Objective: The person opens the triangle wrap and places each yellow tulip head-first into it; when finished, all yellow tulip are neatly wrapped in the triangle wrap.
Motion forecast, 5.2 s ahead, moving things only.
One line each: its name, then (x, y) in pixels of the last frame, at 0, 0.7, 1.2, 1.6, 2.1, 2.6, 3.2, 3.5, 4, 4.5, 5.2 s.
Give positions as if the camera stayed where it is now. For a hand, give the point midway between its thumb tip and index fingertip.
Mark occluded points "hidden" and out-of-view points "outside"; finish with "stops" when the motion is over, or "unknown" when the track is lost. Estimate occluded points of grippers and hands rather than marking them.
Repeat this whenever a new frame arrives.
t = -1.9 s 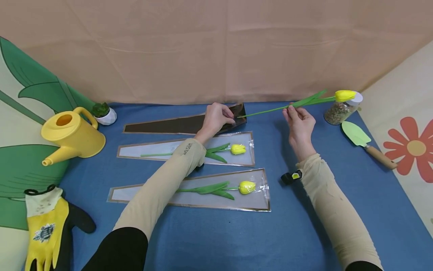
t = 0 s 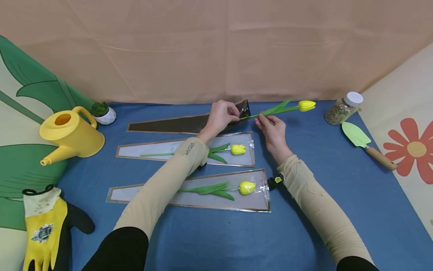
yellow tulip with green stem: (265, 114) (258, 114) (251, 116) (249, 117) (249, 118) (252, 119) (257, 119) (258, 118) (257, 120) (256, 120) (243, 118)
right hand: (257, 114) (250, 115) (246, 119) (246, 121) (254, 117) (277, 111) (282, 111) (283, 111) (285, 113) (281, 114) (268, 115)

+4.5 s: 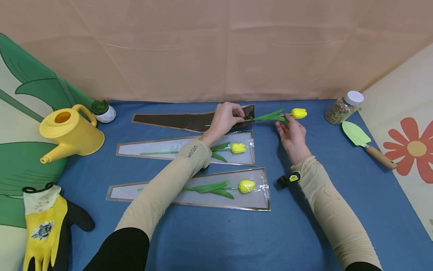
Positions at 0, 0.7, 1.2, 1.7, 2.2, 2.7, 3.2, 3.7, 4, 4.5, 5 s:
yellow tulip with green stem: (256, 119) (244, 117) (238, 117) (233, 117) (229, 117) (224, 117) (229, 116) (228, 120) stops
right hand: (282, 113) (269, 114) (263, 114) (257, 113) (253, 113) (251, 113) (253, 115) (259, 114) (270, 114) (275, 114) (271, 117)

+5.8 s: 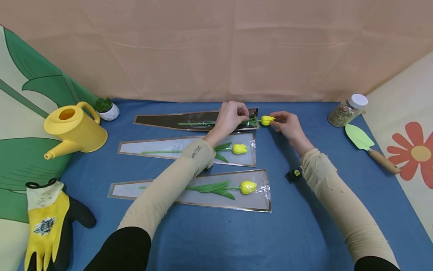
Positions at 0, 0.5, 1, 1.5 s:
yellow tulip with green stem: (227, 122) (218, 121) (207, 121) (198, 121)
right hand: (267, 119) (260, 117) (252, 118) (245, 117)

